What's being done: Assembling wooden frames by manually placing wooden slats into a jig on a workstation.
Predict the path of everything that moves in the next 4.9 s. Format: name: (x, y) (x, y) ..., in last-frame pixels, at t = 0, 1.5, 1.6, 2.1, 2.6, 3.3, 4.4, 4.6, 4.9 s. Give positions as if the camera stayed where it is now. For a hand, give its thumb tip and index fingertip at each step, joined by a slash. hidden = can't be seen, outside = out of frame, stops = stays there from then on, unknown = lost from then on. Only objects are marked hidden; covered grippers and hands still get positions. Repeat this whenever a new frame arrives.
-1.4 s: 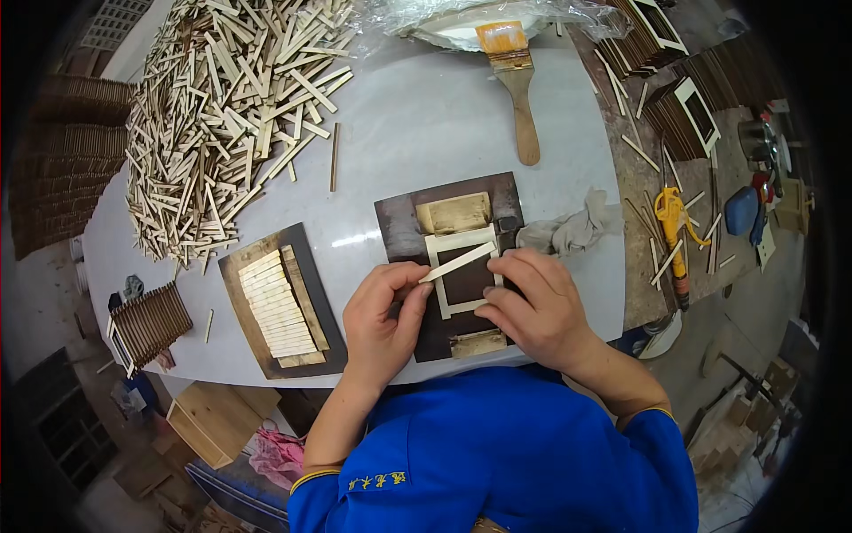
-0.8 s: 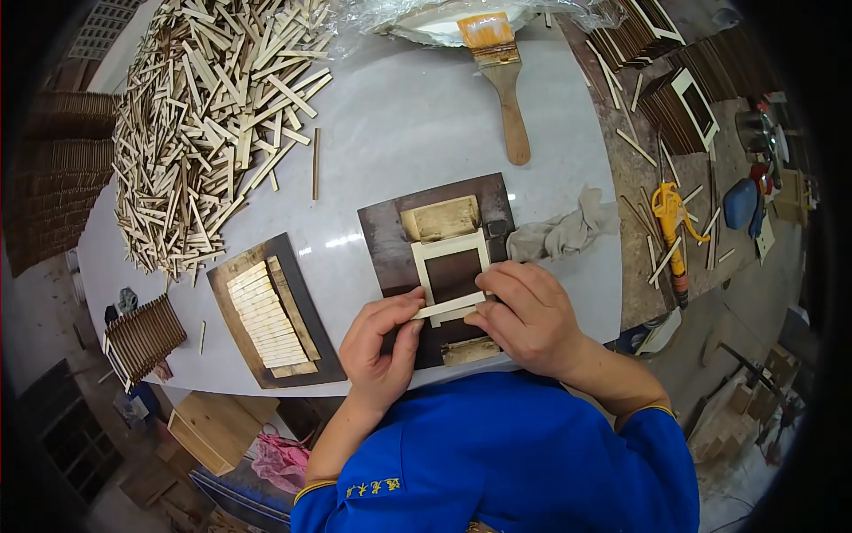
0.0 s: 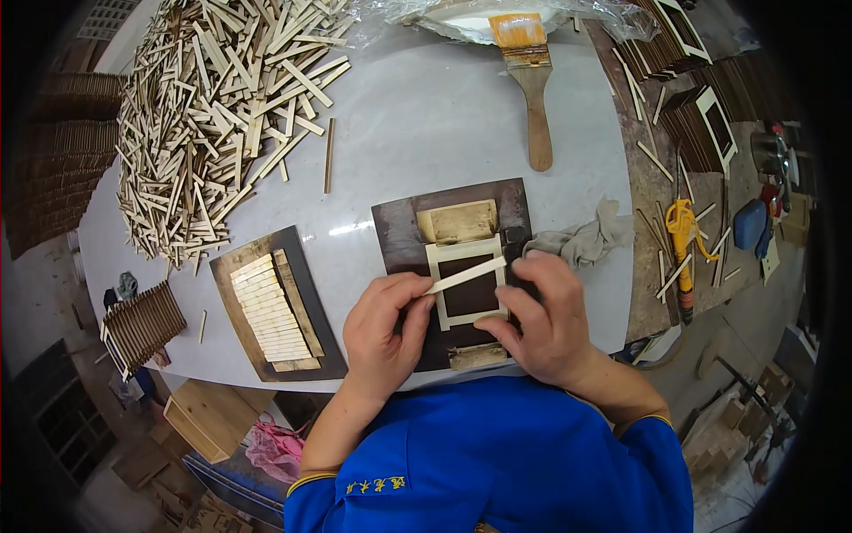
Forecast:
square wooden frame: (469, 282) (466, 284) (466, 284) (468, 283) (466, 283) (467, 311) stops
thin wooden slat: (465, 276) (457, 249) (457, 249) (460, 249) (459, 243) (463, 268) stops
thin wooden slat: hidden hidden hidden hidden hidden hidden (297, 355) (303, 367) (329, 371)
left hand: (427, 301)/(428, 285) (403, 302)/(406, 272) (406, 302)/(409, 271) (456, 298)/(442, 248) (451, 303)/(434, 250) (377, 342)/(361, 328) (270, 362)/(270, 349) (274, 372)/(274, 359) (317, 395)/(317, 376)
right hand: (487, 317)/(495, 290) (481, 323)/(480, 254) (481, 322)/(481, 252) (482, 322)/(485, 251) (481, 328)/(481, 253) (472, 362)/(479, 328) (361, 391)/(331, 380) (366, 396)/(338, 386) (377, 394)/(348, 378)

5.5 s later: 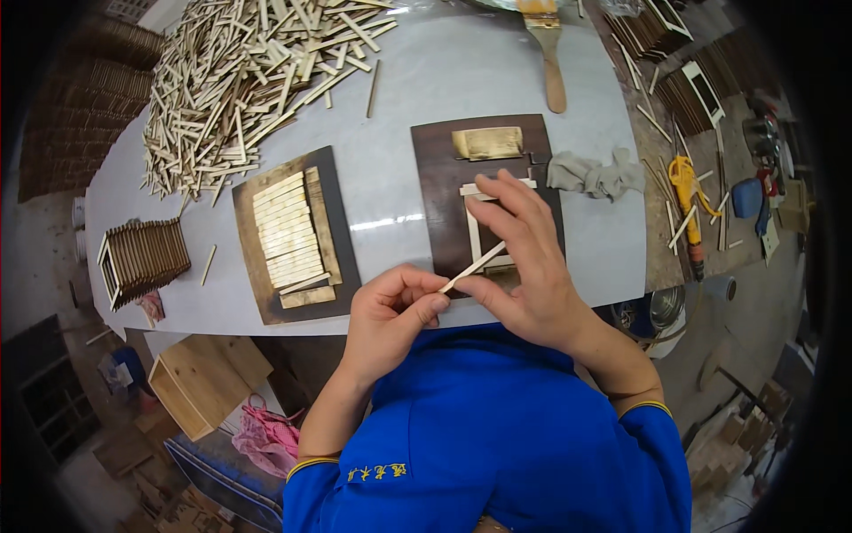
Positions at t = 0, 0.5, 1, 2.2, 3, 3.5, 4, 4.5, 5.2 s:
square wooden frame: (498, 224) (498, 224) (498, 226) (490, 225) (495, 228) (494, 223) (492, 223) (475, 207) (213, 236)
thin wooden slat: (497, 187) (497, 187) (497, 187) (497, 187) (497, 187) (495, 185) (491, 184) (480, 176) (183, 211)
thin wooden slat: (473, 268) (500, 264) (497, 265) (500, 264) (504, 261) (504, 261) (505, 261) (486, 247) (210, 300)
left hand: (445, 302)/(446, 284) (455, 278)/(462, 264) (454, 278)/(462, 263) (465, 295)/(468, 264) (467, 208)/(469, 171) (467, 190)/(463, 167) (456, 213)/(445, 224) (435, 196)/(426, 216) (183, 249)/(182, 267)
right hand: (463, 277)/(469, 202) (532, 276)/(531, 242) (508, 291)/(504, 263) (515, 293)/(521, 254) (532, 229)/(522, 192) (525, 199)/(508, 182) (556, 188)/(551, 158) (667, 127)/(669, 103) (710, 107)/(710, 96)

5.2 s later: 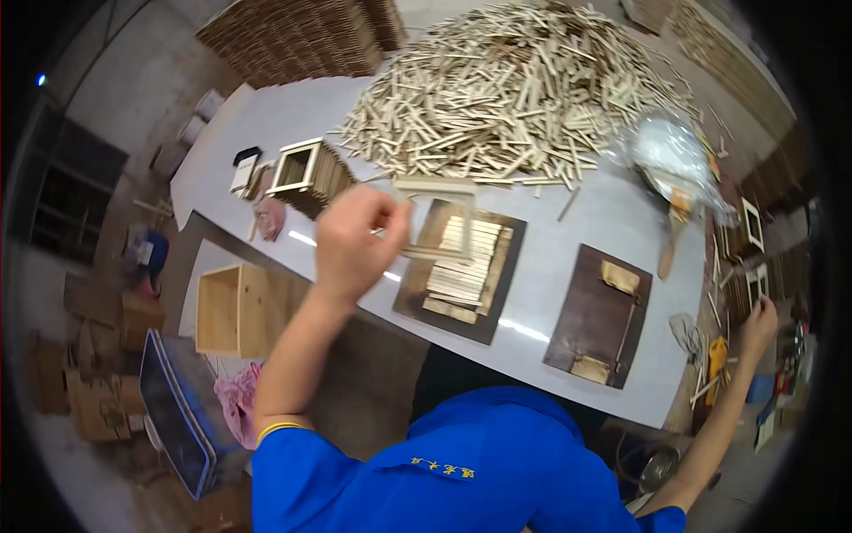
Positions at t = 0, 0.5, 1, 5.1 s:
square wooden frame: (435, 220) (283, 167) (292, 166) (283, 167)
thin wooden slat: (434, 187) (282, 140) (297, 140) hidden
thin wooden slat: (434, 257) (281, 192) (286, 188) hidden
square wooden frame: (758, 285) (737, 247) (724, 264) (617, 331)
left hand: (400, 209)/(390, 219) (264, 159)/(259, 176) (276, 158)/(269, 174) unknown
right hand: (759, 307)/(762, 298) (735, 277)/(738, 261) (722, 288)/(725, 270) unknown

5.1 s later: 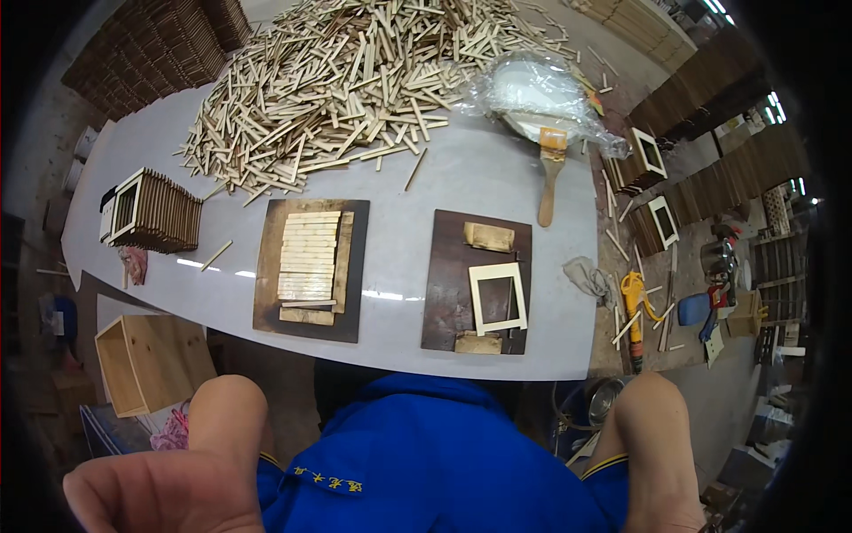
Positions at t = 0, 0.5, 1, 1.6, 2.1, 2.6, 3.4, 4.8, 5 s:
square wooden frame: (498, 298) (498, 298) (498, 298) (498, 296) (484, 291) stops
thin wooden slat: (313, 215) (313, 215) (313, 215) (313, 215) (317, 221) (308, 194) (481, 292) (489, 253) (488, 256)

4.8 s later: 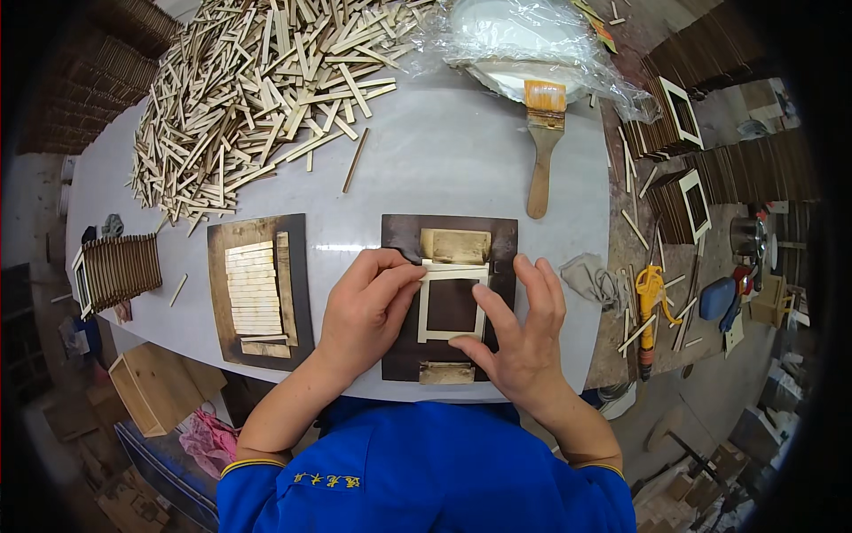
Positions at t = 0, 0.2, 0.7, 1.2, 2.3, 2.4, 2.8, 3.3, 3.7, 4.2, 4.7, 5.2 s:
square wooden frame: (451, 306) (452, 306) (452, 306) (452, 306) (453, 305) (454, 306) (452, 324) stops
thin wooden slat: (454, 268) (455, 270) (453, 269) (455, 270) (455, 268) (457, 267) (456, 287) stops
thin wooden slat: (264, 338) (264, 338) (264, 338) (264, 338) (264, 338) (264, 338) (264, 338) (264, 338) (275, 329) (278, 345) (344, 328) (343, 321)
left hand: (412, 286)/(420, 274) (410, 282)/(420, 268) (401, 281)/(414, 257) (405, 313)/(414, 280) (440, 321)/(434, 268) (434, 327)/(427, 277) (415, 346)/(422, 321) (245, 334)/(229, 320) (258, 334)/(248, 324) (266, 349)/(259, 339) (287, 351)/(273, 335) (299, 351)/(286, 334)
right hand: (461, 336)/(475, 287) (461, 335)/(469, 283) (455, 340)/(462, 277) (458, 338)/(472, 275) (452, 342)/(470, 279) (451, 347)/(468, 288) (457, 363)/(469, 338) (376, 387)/(371, 366) (326, 381)/(306, 358) (328, 374)/(308, 364) (410, 354)/(399, 346) (383, 323)/(375, 312)

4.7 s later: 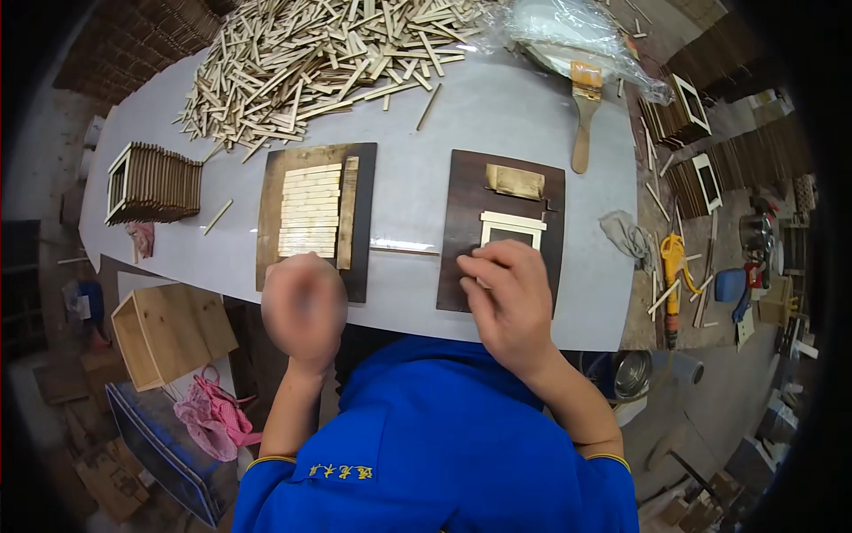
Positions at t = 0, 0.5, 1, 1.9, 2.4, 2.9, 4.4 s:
thin wooden slat: (403, 251) (398, 252) (424, 306) (509, 314) (501, 287) stops
left hand: (334, 278)/(324, 256) (346, 281)/(338, 256) (374, 303)/(373, 275) (468, 334)/(478, 321) (454, 293)/(465, 280) (453, 296)/(465, 283) (468, 319)/(480, 283)
right hand: (465, 285)/(459, 269) (434, 262)/(430, 247) (474, 295)/(467, 290) (538, 319)/(543, 315) (523, 316)/(529, 294) (506, 322)/(509, 291) (505, 323)/(517, 288)

